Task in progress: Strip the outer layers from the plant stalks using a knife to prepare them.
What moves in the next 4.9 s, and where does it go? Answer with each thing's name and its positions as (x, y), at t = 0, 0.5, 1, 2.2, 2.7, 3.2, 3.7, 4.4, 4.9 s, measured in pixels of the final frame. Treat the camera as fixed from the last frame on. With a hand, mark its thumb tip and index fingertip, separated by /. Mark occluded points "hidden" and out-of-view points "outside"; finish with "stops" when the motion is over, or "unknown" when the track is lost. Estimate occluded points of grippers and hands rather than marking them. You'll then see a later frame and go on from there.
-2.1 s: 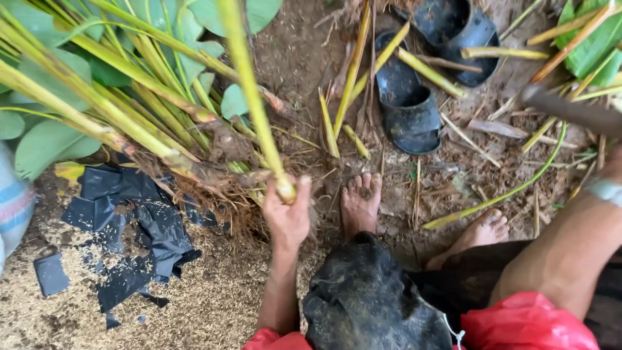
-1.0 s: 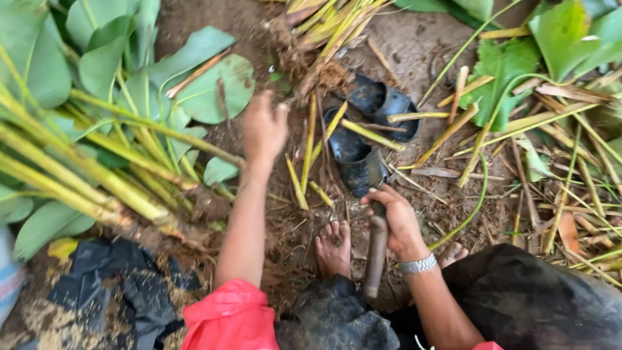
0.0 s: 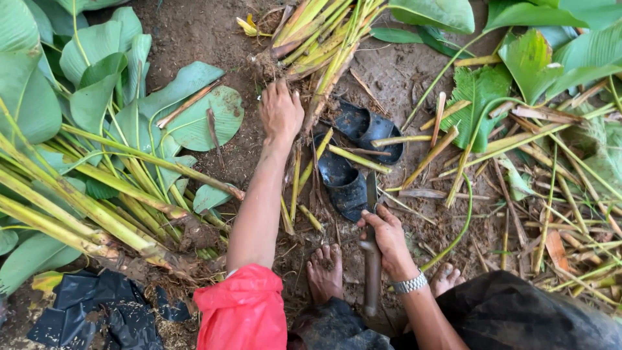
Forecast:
knife with a wooden handle: (371, 224) (374, 213) (373, 216) (374, 227) (423, 209) (461, 262) (450, 237) (444, 201) (438, 196)
thick leafy stalk clump with a red base: (303, 24) outside outside (366, 143) (358, 124) (400, 105) (430, 123) (381, 87) (335, 125)
thin green stalk with a root stub: hidden hidden hidden (389, 143) (389, 136) (440, 130) (463, 148) (440, 119) (446, 101)
left hand: (298, 98)/(285, 87) (298, 69)/(273, 44) (287, 30)/(290, 40) (381, 183)/(362, 178) (386, 162)/(371, 148) (429, 134)/(422, 119) (449, 128)/(441, 127) (429, 138)/(427, 132) (419, 155)/(416, 147)
right hand: (364, 214)/(371, 210) (366, 209)/(380, 200) (362, 210)/(377, 198) (356, 217)/(361, 209) (401, 210)/(406, 205) (458, 242)/(457, 254) (459, 259)/(451, 253) (454, 217)/(448, 229) (442, 211)/(440, 223)

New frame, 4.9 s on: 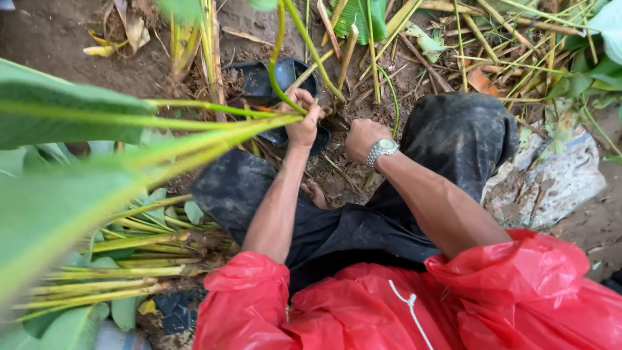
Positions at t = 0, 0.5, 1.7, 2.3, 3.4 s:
knife with a wooden handle: (347, 127) hidden (364, 151) (396, 115) (455, 104)
thick leafy stalk clump with a red base: (233, 131) (241, 156) (236, 113) (174, 102) (202, 65)
thin green stalk with a root stub: (309, 44) hidden (282, 73) (355, 31) outside
left hand: (314, 104)/(307, 101) (308, 110)/(303, 108) (291, 111)/(286, 112) (191, 84)/(182, 78) (371, 57)/(350, 55)
right hand: (353, 140)/(359, 146) (352, 139)/(354, 138) (376, 163)/(376, 162) (396, 143)/(394, 133) (430, 111)/(435, 114)

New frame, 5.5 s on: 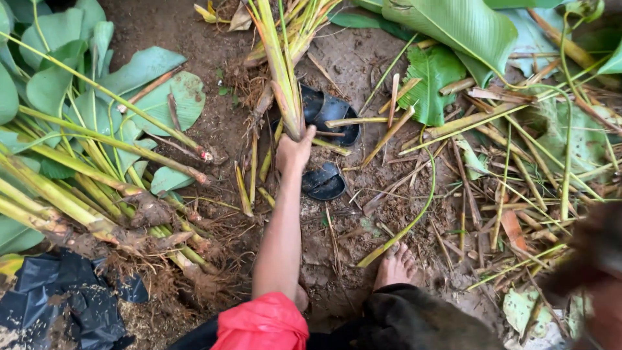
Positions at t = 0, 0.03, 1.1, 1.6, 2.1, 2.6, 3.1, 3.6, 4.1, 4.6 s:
knife with a wooden handle: (588, 248) (584, 182) (394, 171) (393, 175) (454, 204) (380, 167) (363, 162) (363, 161) (381, 148) (376, 150)
thick leafy stalk clump with a red base: (282, 78) (282, 80) (341, 139) (350, 150) (349, 149) (350, 152) (348, 155) (347, 160) (364, 151) (358, 152)
muddy root clod: hidden hidden hidden hidden hidden hidden hidden (325, 222) (317, 239) (327, 238)
left hand: (311, 129)/(289, 131) (311, 133)/(291, 136) (347, 179)/(349, 193) (356, 183)/(356, 198) (355, 178)/(355, 192) (337, 193)/(341, 199) (363, 221)/(330, 202) (338, 227)/(328, 212) (332, 236)/(320, 223) (340, 234)/(338, 229)
right hand: (559, 191)/(572, 182) (559, 191)/(572, 182) (365, 181)/(379, 180) (371, 186)/(378, 183) (428, 219)/(434, 215) (359, 180)/(371, 181) (339, 182)/(354, 176) (339, 180)/(345, 171) (358, 167)/(362, 158) (352, 165)/(358, 158)

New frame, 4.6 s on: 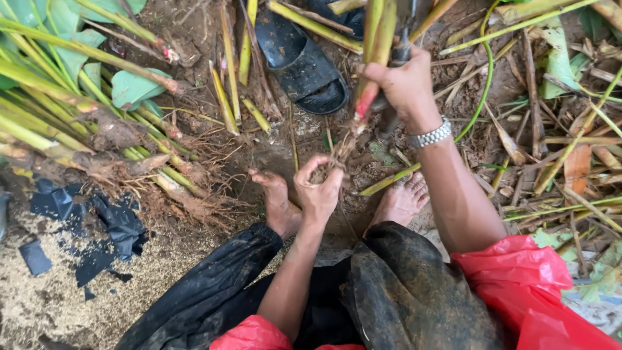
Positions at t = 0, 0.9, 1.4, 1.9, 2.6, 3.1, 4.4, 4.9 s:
knife with a wooden handle: (401, 51) (396, 54) (408, 55) (420, 69) (417, 78) (420, 134) (402, 175) (403, 180)
thick leafy stalk clump with a red base: (377, 49) (371, 47) (383, 43) (387, 29) (381, 26) (375, 34) (369, 77) (375, 76)
muddy root clod: (322, 172) (316, 180) (353, 151) hidden hidden hidden hidden hidden
left hand: (338, 168)/(335, 162) (332, 175)/(326, 168) (369, 151)/(359, 141) (544, 169)/(541, 108) (393, 123)/(361, 104) (401, 125)/(374, 113) (396, 173)/(374, 132) (400, 169)/(367, 129)
right hand: (360, 75)/(371, 63) (356, 79)/(371, 56) (365, 79)/(375, 64) (391, 92)/(402, 72) (373, 93)/(381, 85) (412, 142)/(412, 146) (411, 195)/(419, 202) (411, 196)/(416, 208)

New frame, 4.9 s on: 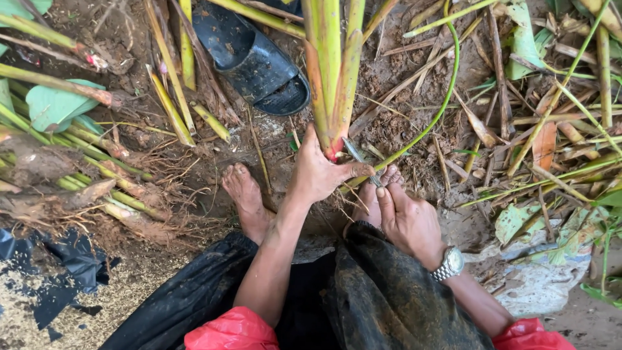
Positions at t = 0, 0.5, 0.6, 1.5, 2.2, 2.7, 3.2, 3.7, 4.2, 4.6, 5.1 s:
knife with a wooden handle: (373, 178) (372, 177) (371, 177) (370, 176) (365, 175) (359, 177) (352, 172) (354, 175) stops
left hand: (369, 173)/(331, 130) (369, 171)/(326, 137) (363, 168)/(322, 137) (364, 169)/(319, 131) (358, 163)/(322, 144) (345, 161)/(315, 152) (342, 158)/(310, 153) (348, 157)/(323, 162) (349, 159)/(324, 161) (350, 157)/(327, 161) (358, 160)/(337, 165)
right hand: (383, 196)/(389, 206) (384, 196)/(382, 203) (382, 194)/(381, 205) (379, 187)/(378, 211) (374, 185)/(375, 209) (367, 187)/(370, 214) (358, 180)/(366, 206) (362, 182)/(367, 210) (366, 183)/(371, 210) stops

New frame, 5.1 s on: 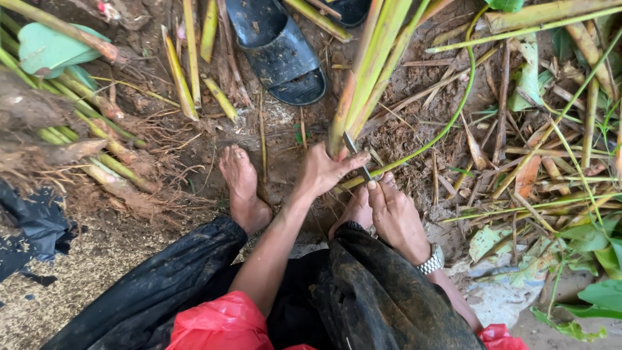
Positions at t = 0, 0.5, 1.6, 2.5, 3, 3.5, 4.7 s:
knife with a wooden handle: (365, 173) (367, 170) (387, 154) (387, 160) (400, 179) (401, 188) (386, 190)
thick leafy stalk clump with a red base: (365, 73) (362, 72) (366, 70) (365, 71) (379, 79) (358, 63) (329, 70)
left hand: (367, 158)/(343, 160) (368, 157)/(339, 152) (364, 145)/(326, 142) (362, 144)/(328, 141) (361, 183)/(363, 145) (353, 168)/(374, 133) (358, 179)/(344, 148)
right hand: (374, 185)/(370, 209) (375, 183)/(375, 209) (388, 149)/(399, 175) (389, 179)/(393, 176) (399, 192)/(394, 208) (408, 204)/(405, 217) (387, 202)/(394, 217)

